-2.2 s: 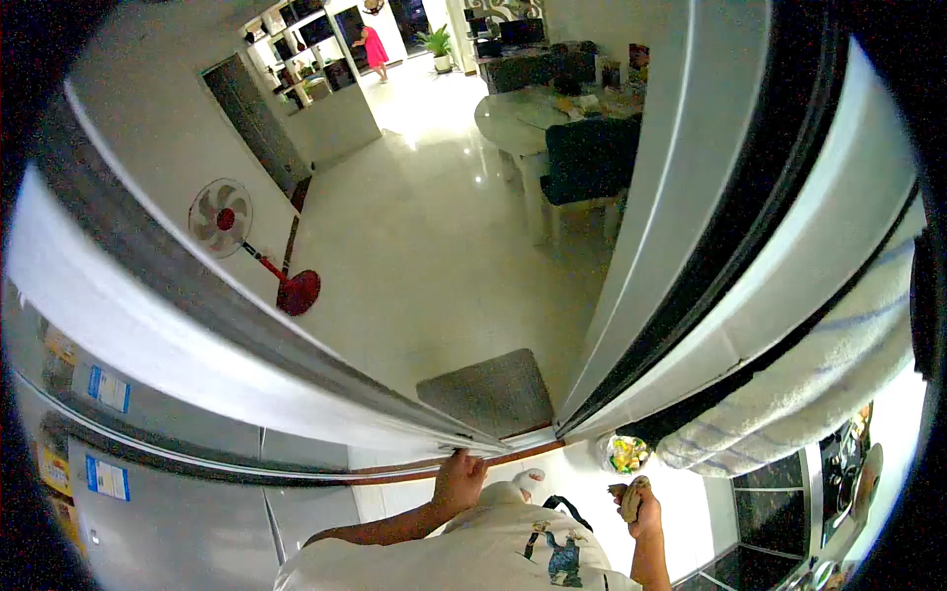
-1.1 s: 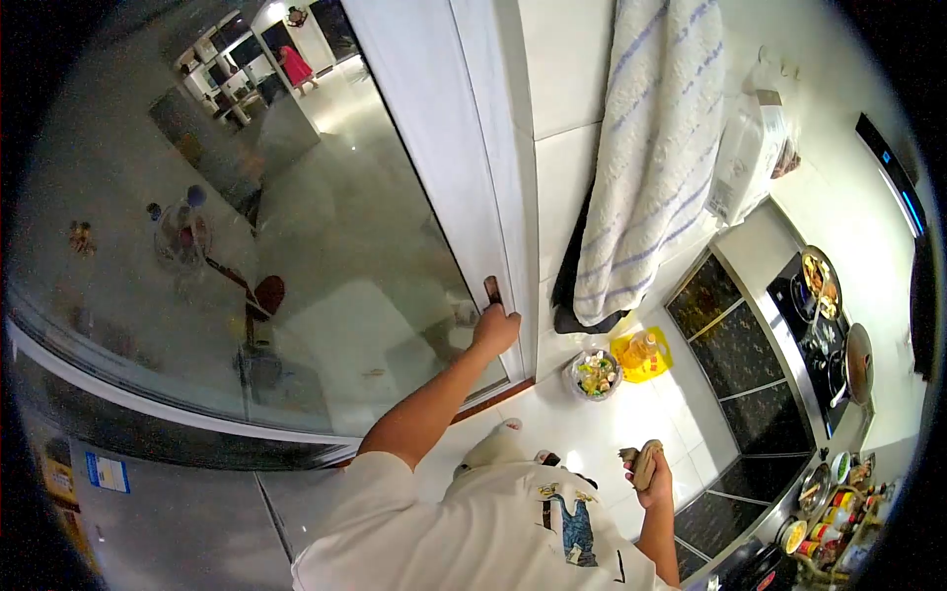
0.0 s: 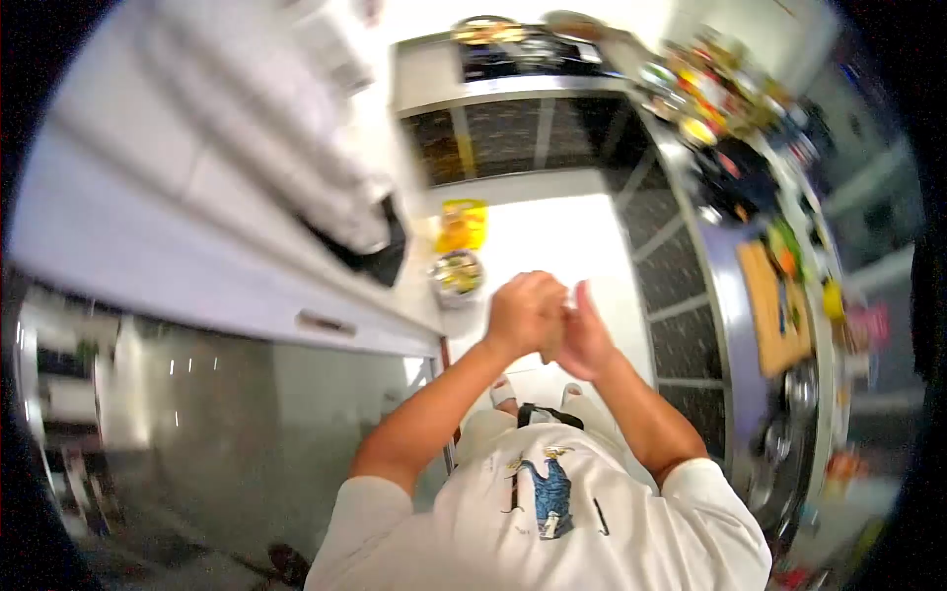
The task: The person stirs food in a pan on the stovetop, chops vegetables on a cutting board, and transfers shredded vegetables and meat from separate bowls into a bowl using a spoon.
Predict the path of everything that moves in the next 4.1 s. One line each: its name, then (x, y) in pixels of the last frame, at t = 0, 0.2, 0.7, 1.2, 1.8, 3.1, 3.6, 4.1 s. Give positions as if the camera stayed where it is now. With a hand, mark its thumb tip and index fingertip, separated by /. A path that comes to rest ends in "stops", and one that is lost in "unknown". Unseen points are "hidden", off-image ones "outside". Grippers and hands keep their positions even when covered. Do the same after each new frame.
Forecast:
brown wiping cloth: (555, 328) (582, 297) (739, 404) (757, 407) (737, 240) (725, 229) (752, 371) (742, 452)
white garlic bulb: (709, 216) (709, 216) (709, 216) (709, 216) (709, 216) (676, 229) (720, 270) (755, 266)
left hand: (562, 306)/(557, 293) (589, 259)/(603, 271) (763, 382)/(761, 382) (696, 393)/(686, 385) (562, 333)/(548, 343) (680, 232)/(676, 230) (720, 273)/(720, 267) (755, 276)/(758, 261)
right hand: (587, 282)/(528, 294) (626, 366)/(614, 324) (735, 405)/(718, 399) (764, 403)/(758, 404) (726, 245)/(735, 236) (715, 240)/(723, 231) (748, 377)/(756, 370) (737, 452)/(745, 455)

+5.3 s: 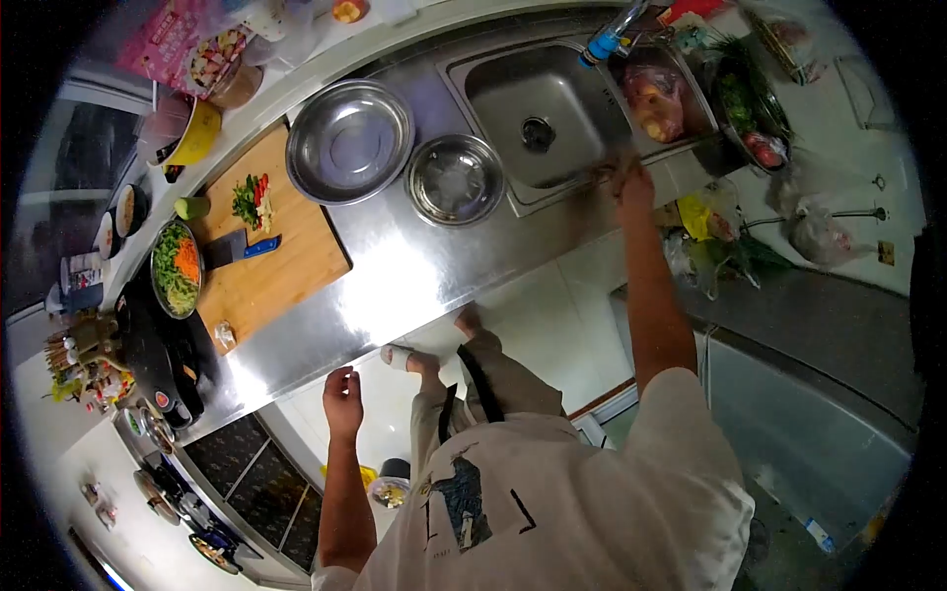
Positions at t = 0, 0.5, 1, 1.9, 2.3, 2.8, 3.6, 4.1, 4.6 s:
brown wiping cloth: (617, 173) (578, 155) (677, 199) (604, 143) (485, 248) hidden hidden hidden hidden
left hand: (353, 375)/(351, 370) (365, 384)/(365, 380) (350, 412)/(350, 413) (350, 443)/(355, 441) (387, 486)/(393, 485) (396, 515)/(402, 512) (417, 525)/(420, 522) (336, 549)/(340, 545) (264, 570)/(265, 564)
right hand: (614, 182)/(626, 171) (585, 145)/(578, 140) (673, 188)/(677, 192) (626, 119)/(616, 119) (481, 240)/(484, 233) (370, 348)/(378, 342) (260, 497)/(263, 493) (227, 544)/(218, 533) (201, 558)/(198, 554)

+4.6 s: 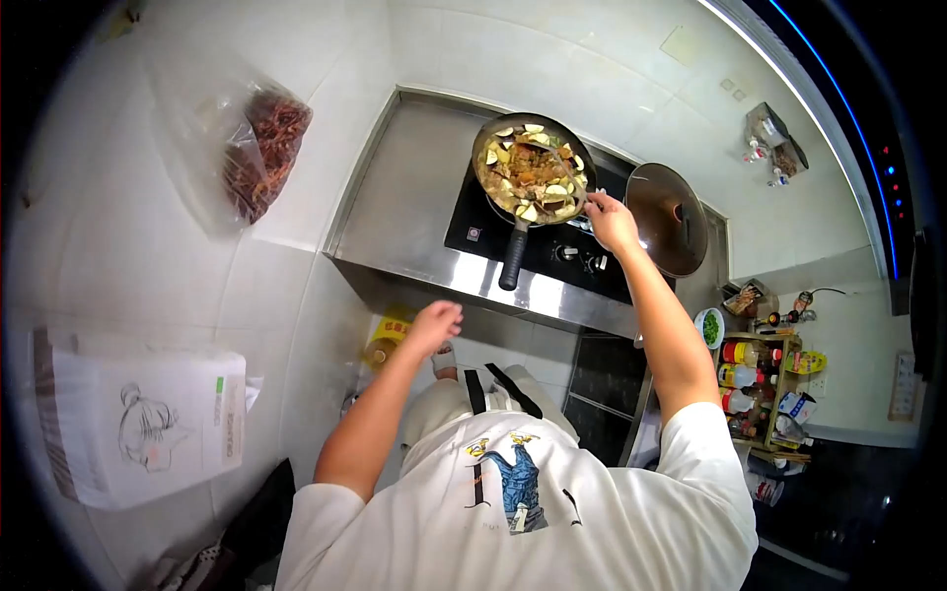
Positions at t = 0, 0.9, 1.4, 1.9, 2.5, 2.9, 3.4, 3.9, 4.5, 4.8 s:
metal spatula: (564, 167) (576, 171) (594, 187) (574, 185) (584, 167) (564, 155) (560, 152) (549, 160) (588, 171) (579, 170)
left hand: (457, 305)/(460, 310) (519, 252)/(521, 267) stops
right hand: (590, 204)/(592, 196) (598, 183)/(598, 180) (616, 206)/(618, 232) (588, 176)/(592, 188) (602, 172)/(610, 182) (579, 163)/(586, 171) (589, 166)/(598, 172) (580, 171)/(590, 176) (633, 187)/(637, 192) (618, 189)/(623, 199)

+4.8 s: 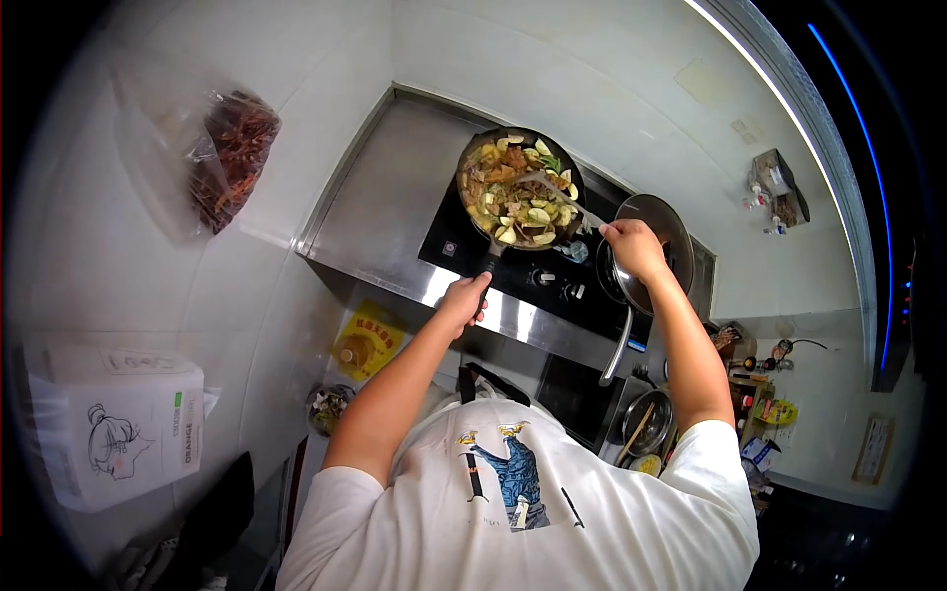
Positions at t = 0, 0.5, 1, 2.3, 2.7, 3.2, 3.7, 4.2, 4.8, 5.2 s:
metal spatula: (565, 199) (579, 201) (558, 178) (542, 197) (554, 236) (560, 244) (584, 243) (576, 239) (593, 188) (600, 178)
right hand: (603, 226)/(608, 237) (619, 227)/(624, 229) (598, 185)/(608, 185) (576, 215)/(584, 219) (592, 257)/(599, 278) (615, 278)/(610, 303) (625, 272)/(630, 294) (612, 268)/(626, 267) (631, 219)/(629, 217) (640, 210)/(641, 210)

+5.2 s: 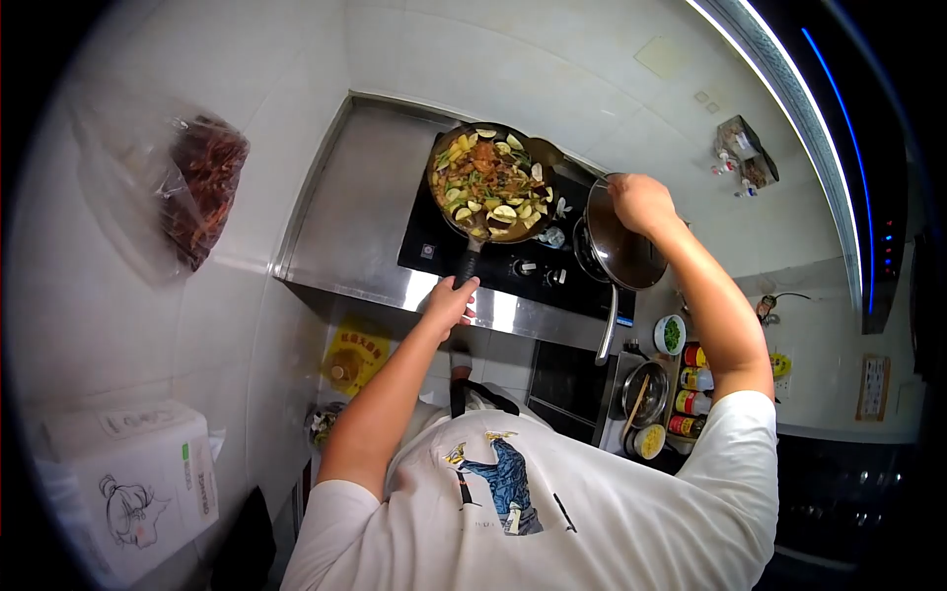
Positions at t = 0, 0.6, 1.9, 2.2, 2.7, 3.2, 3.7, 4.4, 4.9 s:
metal spatula: (574, 164) (547, 184) (549, 174) (525, 140) (478, 135) (524, 157) (498, 178) (589, 210) (540, 237)
left hand: (477, 280)/(473, 289) (474, 278)/(468, 291) (473, 277)/(463, 289) (471, 276)/(462, 290) (470, 276)/(449, 278) (468, 275)/(461, 290) (473, 275)/(468, 290) stops
right hand: (617, 190)/(617, 190) (568, 191)/(578, 201) (568, 179)/(568, 179) (591, 146)/(590, 145) (524, 131)/(538, 125) (571, 154)/(583, 154) (537, 177)/(544, 173) (641, 232)/(643, 234) (565, 254)/(570, 258)

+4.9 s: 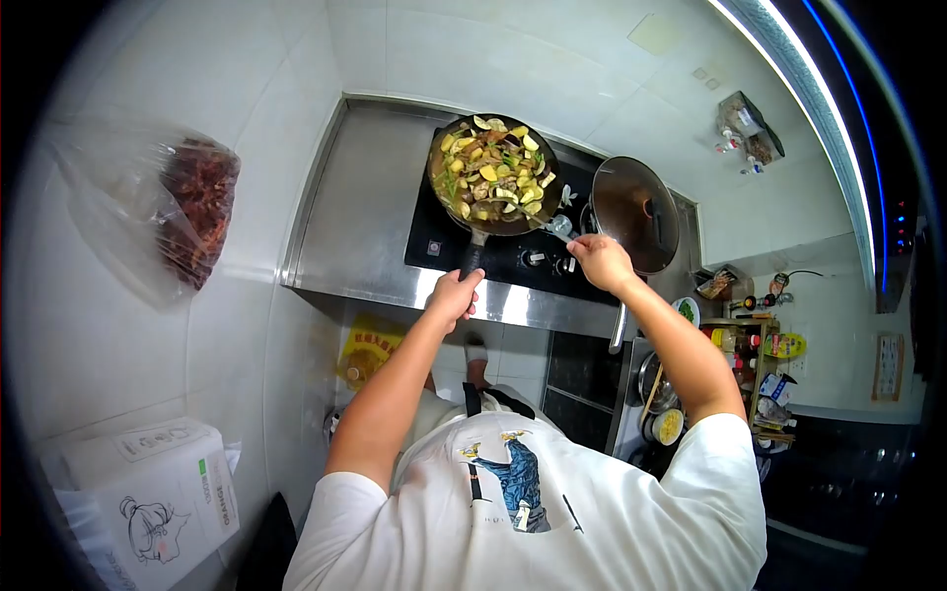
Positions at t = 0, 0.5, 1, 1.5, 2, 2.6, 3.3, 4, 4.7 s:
metal spatula: (545, 228) (540, 165) (579, 196) (572, 201) (584, 202) (586, 215) (517, 228) (521, 202) (509, 170)
right hand: (572, 244)/(577, 247) (584, 188)/(588, 196) (626, 229)/(627, 226) (613, 232)/(613, 239) (623, 225)/(623, 228) (628, 227)/(637, 228) (571, 262)/(569, 283) (558, 236)/(554, 257) (541, 201)/(549, 208)

